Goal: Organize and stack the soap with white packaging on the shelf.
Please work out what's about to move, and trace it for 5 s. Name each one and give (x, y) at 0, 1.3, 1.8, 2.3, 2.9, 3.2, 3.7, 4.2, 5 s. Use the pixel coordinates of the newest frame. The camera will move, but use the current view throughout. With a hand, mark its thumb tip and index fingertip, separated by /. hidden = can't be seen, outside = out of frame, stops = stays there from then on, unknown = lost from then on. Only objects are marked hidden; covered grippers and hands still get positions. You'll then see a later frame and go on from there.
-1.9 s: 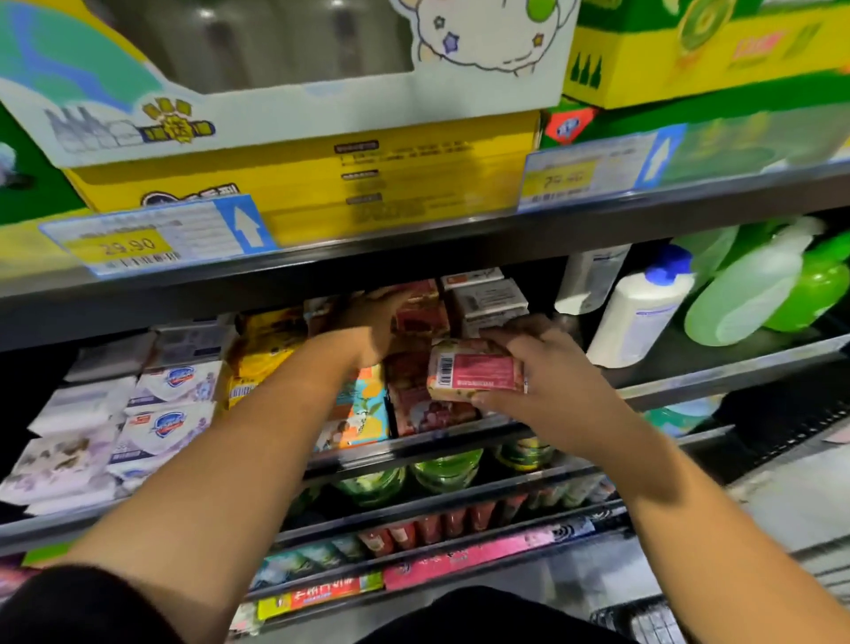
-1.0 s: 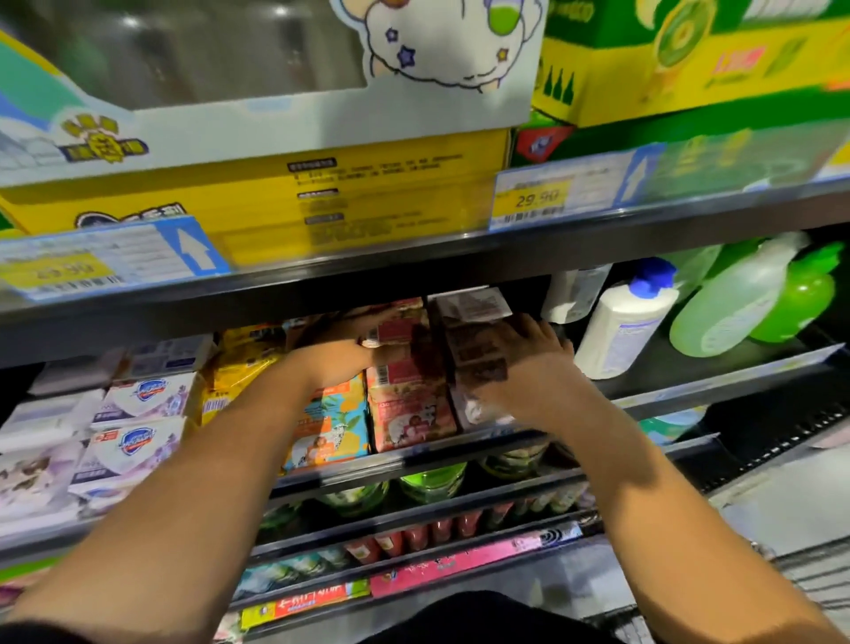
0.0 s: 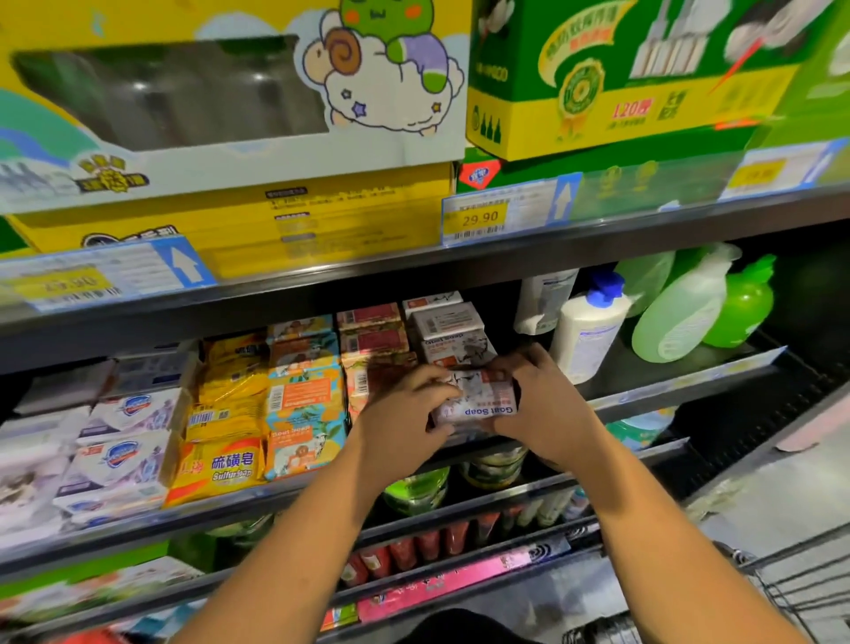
white Goat Soap box: (475, 398) (453, 439) (455, 452) (445, 465) (438, 483) (410, 463) (384, 467) (415, 459) (314, 406)
left hand: (455, 420)/(465, 388) (436, 464)/(432, 413) (441, 469)/(430, 405) (433, 510)/(421, 428) (427, 530)/(404, 435) (398, 504)/(378, 429) (420, 503)/(371, 416) (422, 512)/(392, 423) (277, 385)/(330, 407)
right hand: (481, 424)/(487, 366) (474, 473)/(453, 421) (473, 461)/(463, 424) (468, 448)/(456, 438) (466, 448)/(454, 445) (428, 513)/(426, 441) (388, 524)/(410, 452) (403, 504)/(418, 412) (348, 406)/(358, 387)

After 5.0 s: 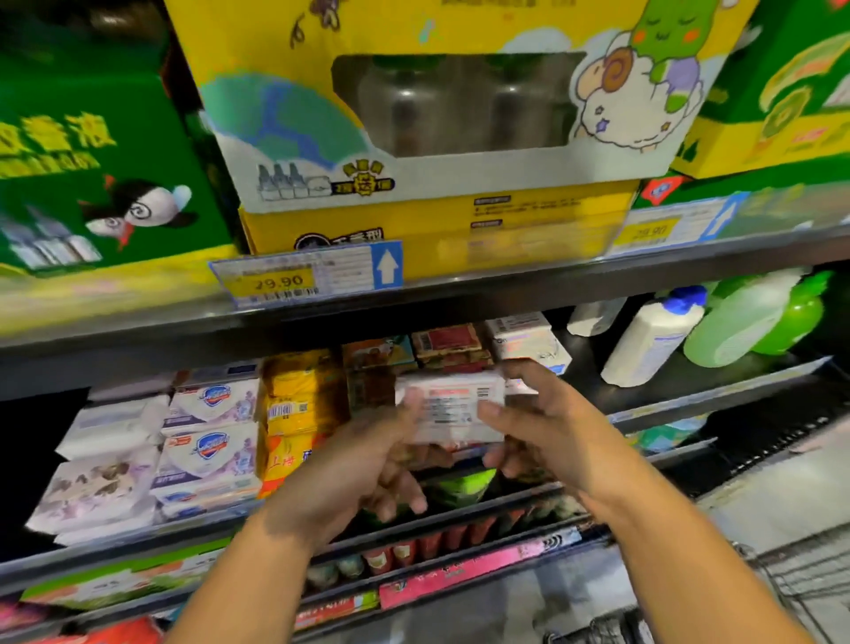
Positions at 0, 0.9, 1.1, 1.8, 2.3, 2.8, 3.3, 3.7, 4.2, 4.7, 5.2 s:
white Goat Soap box: (450, 406) (662, 510) (776, 599) outside outside outside outside outside outside hidden hidden
left hand: (418, 385)/(449, 406) (646, 522)/(675, 480) (744, 579)/(766, 547) (714, 608)/(694, 568) (706, 599)/(689, 562) (710, 602)/(699, 568) (705, 602)/(695, 570) (696, 621)/(702, 576) (675, 557)/(679, 507) (500, 376)/(484, 333) (481, 366)/(468, 324)
right hand: (476, 406)/(479, 387) (647, 549)/(673, 481) (760, 637)/(802, 586) outside outside outside outside outside (766, 641)/(786, 575) (594, 459)/(591, 400) (518, 393)/(528, 343)

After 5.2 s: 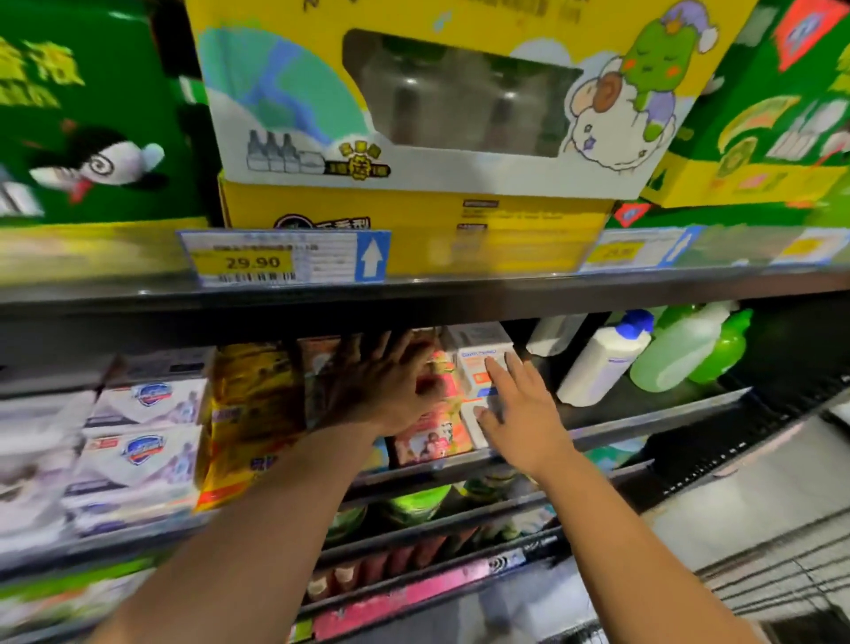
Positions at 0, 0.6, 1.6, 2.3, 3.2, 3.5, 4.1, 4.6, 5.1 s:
white Goat Soap box: (483, 368) (490, 374) (450, 449) (452, 486) (465, 498) (435, 480) (402, 486) (430, 494) (428, 490)
left hand: (445, 378)/(434, 335) (444, 380)/(425, 342) (445, 449)/(436, 411) (449, 507)/(438, 427) (442, 560)/(451, 446) (438, 498)/(418, 441) (439, 506)/(413, 427) (459, 548)/(447, 453) (406, 439)/(406, 463)
right hand: (479, 407)/(491, 358) (487, 412)/(510, 365) (484, 449)/(473, 428) (472, 468)/(479, 432) (488, 469)/(476, 450) (475, 526)/(453, 455) (401, 542)/(412, 470) (411, 531)/(438, 442) (462, 451)/(446, 483)

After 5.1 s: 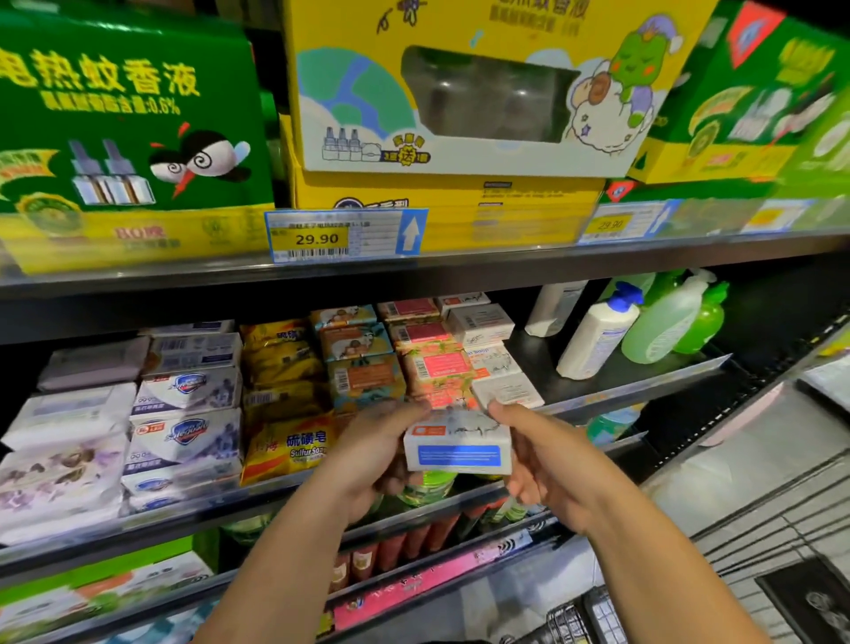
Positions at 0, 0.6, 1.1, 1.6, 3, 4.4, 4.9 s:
white Goat Soap box: (458, 442) (368, 391) (107, 467) outside outside stops
white Goat Soap box: (479, 324) (479, 324) (479, 324) (479, 324) (479, 324) (508, 350) (519, 390)
left hand: (432, 405)/(432, 428) (345, 401)/(347, 363) (120, 491)/(105, 411) outside (347, 378)/(336, 365) (475, 367)/(457, 317) (486, 421)/(501, 359)
right hand: (486, 406)/(471, 441) (390, 380)/(397, 378) (160, 487)/(140, 429) (110, 494)/(121, 411) (436, 386)/(424, 357) (508, 370)/(524, 342) (523, 405)/(537, 373)

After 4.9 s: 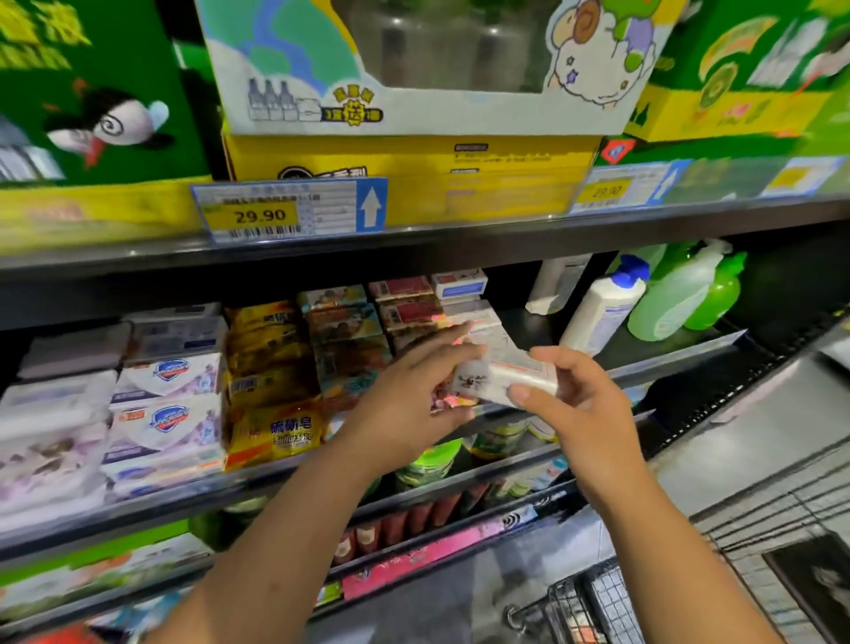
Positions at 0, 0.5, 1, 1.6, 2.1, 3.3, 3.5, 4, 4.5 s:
white Goat Soap box: (505, 376) (513, 453) (513, 468) (326, 438) (76, 481) (41, 482) (76, 472) (20, 477) (52, 516)
left hand: (473, 406)/(489, 342) (475, 418)/(468, 400) (500, 486)/(476, 445) (292, 477)/(278, 405) (86, 507)/(63, 447) (33, 509)/outside (132, 518)/(86, 433) (40, 488)/(8, 459) (43, 497)/(53, 473)
right hand: (512, 391)/(528, 355) (520, 428)/(511, 399) (531, 493)/(504, 440) (345, 469)/(332, 417) (74, 537)/(120, 449) (93, 538)/(151, 425) (44, 522)/(154, 376) (45, 481)/(147, 396) (107, 490)/(139, 463)

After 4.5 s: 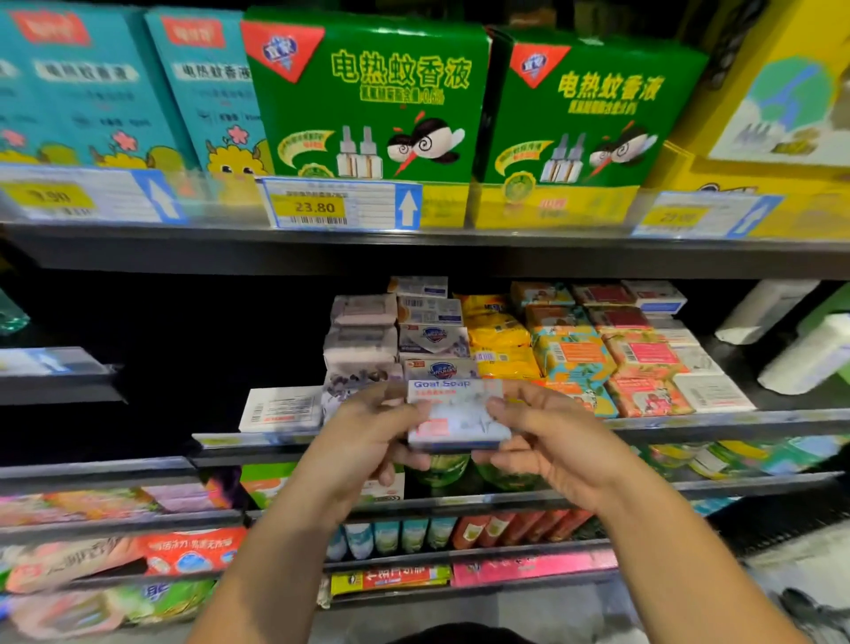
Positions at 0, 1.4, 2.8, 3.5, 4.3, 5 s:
white Goat Soap box: (457, 413) (285, 360) (335, 372) stops
white Goat Soap box: (655, 296) (655, 296) (655, 296) (655, 297) (649, 304) (772, 355)
left hand: (427, 403)/(423, 388) (280, 394)/(276, 339) (629, 354)/(607, 319) (642, 333)/(617, 304) (641, 335)/(620, 301) (657, 342)/(638, 314)
right hand: (483, 405)/(472, 395) (395, 381)/(414, 334) (698, 367)/(700, 355) (687, 327)/(668, 291) (667, 326)/(682, 296) (790, 382)/(841, 333)

